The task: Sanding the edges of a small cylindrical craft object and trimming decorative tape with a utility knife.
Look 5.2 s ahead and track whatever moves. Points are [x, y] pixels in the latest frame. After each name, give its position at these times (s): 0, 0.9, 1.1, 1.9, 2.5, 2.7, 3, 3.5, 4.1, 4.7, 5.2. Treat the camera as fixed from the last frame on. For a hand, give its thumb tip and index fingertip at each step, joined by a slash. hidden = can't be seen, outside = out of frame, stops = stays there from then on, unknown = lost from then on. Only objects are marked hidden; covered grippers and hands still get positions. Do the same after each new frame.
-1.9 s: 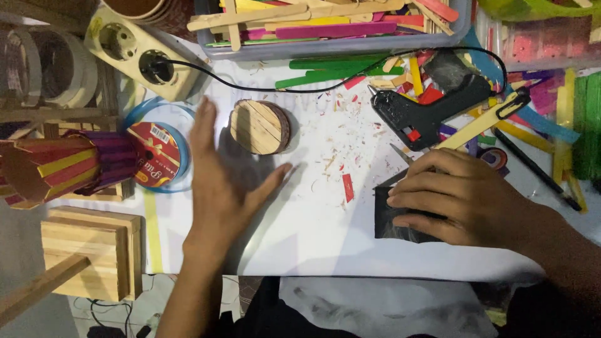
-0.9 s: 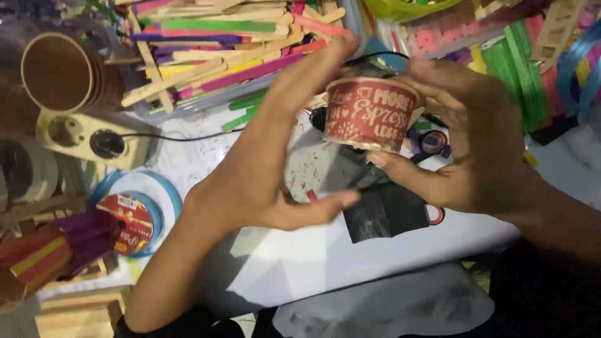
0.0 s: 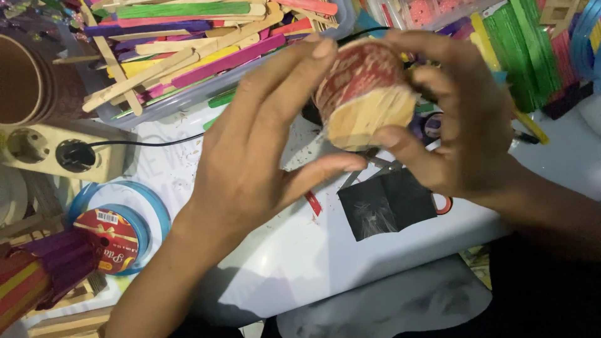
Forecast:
red printed paper cup with wooden base: [364, 96] [364, 83] [360, 101] [345, 112] [339, 116] [302, 92] [264, 63] [238, 49] [245, 67] [347, 114] [291, 88]
pale yellow utility knife: [399, 99] [399, 99] [399, 99] [399, 99] [399, 99] [399, 99] [393, 118] [418, 129] [515, 90] [426, 77] [410, 82]
left hand: [366, 160]/[320, 56] [351, 151]/[310, 66] [356, 155]/[334, 62] [363, 144]/[360, 131] [359, 143]/[355, 135] [330, 132]/[317, 116] [294, 113]/[274, 97] [279, 92]/[258, 73] [270, 104]/[257, 66] [333, 141]/[353, 124] [316, 128]/[305, 91]
right hand: [386, 128]/[413, 53] [408, 120]/[436, 73] [400, 103]/[417, 96] [369, 128]/[369, 131] [362, 146]/[367, 131] [432, 67]/[430, 54] [413, 113]/[387, 108] [435, 125]/[423, 125] [507, 103]/[516, 90] [372, 118]/[376, 85] [414, 102]/[406, 64]

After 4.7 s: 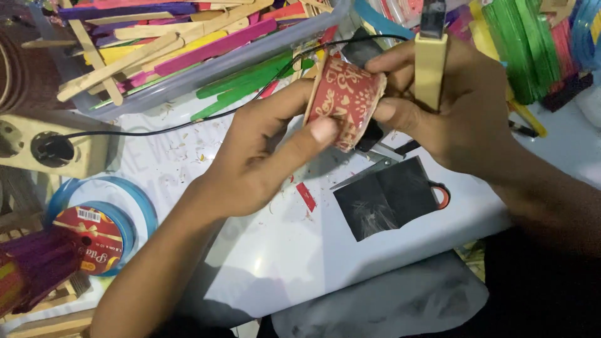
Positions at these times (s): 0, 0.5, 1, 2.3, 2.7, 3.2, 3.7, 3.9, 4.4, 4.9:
red printed paper cup with wooden base: [346, 101] [286, 71] [299, 68] [320, 74] [312, 70] [303, 67] [324, 77] [322, 81] [318, 85] [289, 81]
pale yellow utility knife: [430, 61] [414, 67] [405, 105] [401, 114] [409, 108] [422, 90] [400, 126] [398, 129] [407, 126] [449, 53]
left hand: [332, 129]/[353, 111] [314, 116]/[301, 75] [329, 119]/[307, 101] [336, 134]/[328, 95] [328, 131]/[318, 101] [319, 125]/[309, 96] [339, 135]/[329, 102] [342, 135]/[330, 107] [340, 141]/[326, 114] [320, 136]/[302, 113]
right hand: [372, 107]/[376, 72] [417, 89]/[408, 49] [415, 113]/[397, 67] [424, 122]/[388, 114] [444, 108]/[402, 97] [447, 99]/[420, 69] [426, 141]/[394, 113] [432, 154]/[395, 117] [449, 145]/[404, 115] [484, 43]/[487, 82]

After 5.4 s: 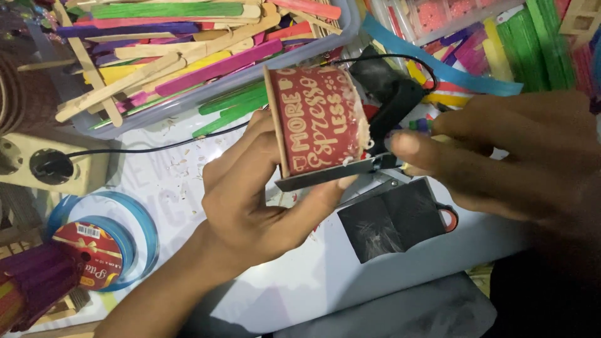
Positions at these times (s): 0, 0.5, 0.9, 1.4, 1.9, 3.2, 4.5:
red printed paper cup with wooden base: [316, 120] [308, 131] [309, 125] [325, 134] [312, 133] [303, 128] [302, 139]
pale yellow utility knife: [406, 160] [453, 105] [401, 161] [401, 172] [409, 171] [423, 157] [421, 163]
left hand: [347, 175]/[327, 146] [345, 182]/[323, 159] [341, 179]/[330, 146] [351, 188]/[345, 154] [342, 192]/[339, 149] [335, 188]/[321, 159] [340, 194]/[320, 166]
right hand: [442, 170]/[404, 147] [467, 102]/[460, 132] [413, 164]/[398, 145] [442, 187]/[399, 157] [446, 170]/[411, 154] [451, 154]/[417, 141] [454, 162]/[419, 144]

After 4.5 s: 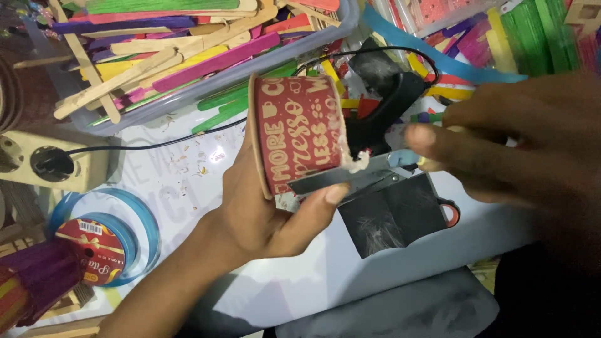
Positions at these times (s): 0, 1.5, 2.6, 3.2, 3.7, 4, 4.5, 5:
red printed paper cup with wooden base: [299, 133] [299, 139] [320, 119] [320, 118] [314, 129] [312, 128] [276, 124] [316, 118]
pale yellow utility knife: [421, 158] [431, 151] [439, 135] [403, 160] [415, 161] [423, 156] [470, 93] [406, 164]
left hand: [337, 189]/[317, 160] [343, 194]/[313, 171] [354, 172]/[322, 160] [355, 176]/[325, 152] [352, 192]/[317, 166] [346, 189]/[313, 167] [332, 185]/[277, 165] [350, 179]/[318, 153]
right hand: [455, 157]/[418, 137] [463, 137]/[423, 128] [452, 143]/[426, 103] [437, 177]/[400, 148] [456, 163]/[410, 143] [459, 146]/[414, 136] [500, 70]/[483, 83] [433, 164]/[398, 142]

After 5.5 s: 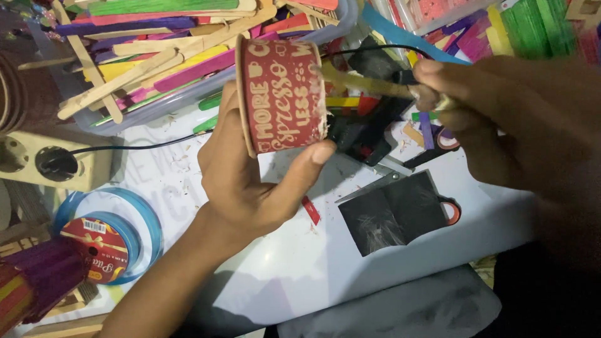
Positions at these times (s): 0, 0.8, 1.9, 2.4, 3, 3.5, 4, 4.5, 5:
red printed paper cup with wooden base: [282, 95] [318, 107] [315, 123] [298, 115] [312, 121] [303, 113] [314, 111] [324, 121] [318, 128]
pale yellow utility knife: [443, 100] [404, 147] [408, 155] [425, 134] [412, 149] [425, 135] [410, 148] [399, 159] [411, 154]
left hand: [324, 144]/[292, 133] [348, 164]/[320, 141] [351, 181]/[319, 157] [337, 171]/[308, 153] [349, 177]/[322, 157] [340, 176]/[306, 160] [343, 179]/[322, 154] [356, 183]/[331, 153] [354, 188]/[327, 166]
right hand: [454, 107]/[428, 66] [408, 167]/[381, 162] [425, 168]/[399, 159] [457, 153]/[403, 142] [445, 157]/[396, 157] [467, 150]/[411, 148] [428, 151]/[392, 154] [407, 167]/[376, 170] [441, 169]/[396, 166]

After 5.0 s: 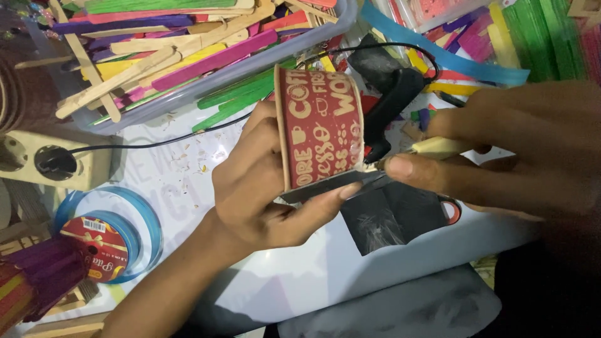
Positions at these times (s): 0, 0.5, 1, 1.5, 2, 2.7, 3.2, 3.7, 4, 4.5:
red printed paper cup with wooden base: [319, 127] [317, 125] [312, 124] [281, 124] [286, 101] [227, 40] [261, 48] [259, 50] [275, 55] [271, 58]
pale yellow utility knife: [413, 153] [422, 149] [425, 147] [442, 84] [446, 74] [464, 64] [474, 54] [480, 48] [480, 42] [464, 68]
left hand: [355, 187]/[328, 165] [348, 191]/[315, 176] [347, 194]/[312, 174] [321, 189]/[277, 177] [294, 155]/[274, 106] [257, 103]/[217, 86] [282, 116]/[239, 85] [280, 119]/[238, 90] [294, 125]/[253, 89] [294, 124]/[241, 59]
right hand: [444, 168]/[398, 165] [457, 164]/[407, 158] [457, 173]/[410, 155] [462, 140]/[436, 111] [463, 96]/[453, 62] [465, 80]/[480, 34] [472, 56]/[446, 55] [476, 65]/[451, 6] [479, 46]/[455, 73] [472, 67]/[447, 86]

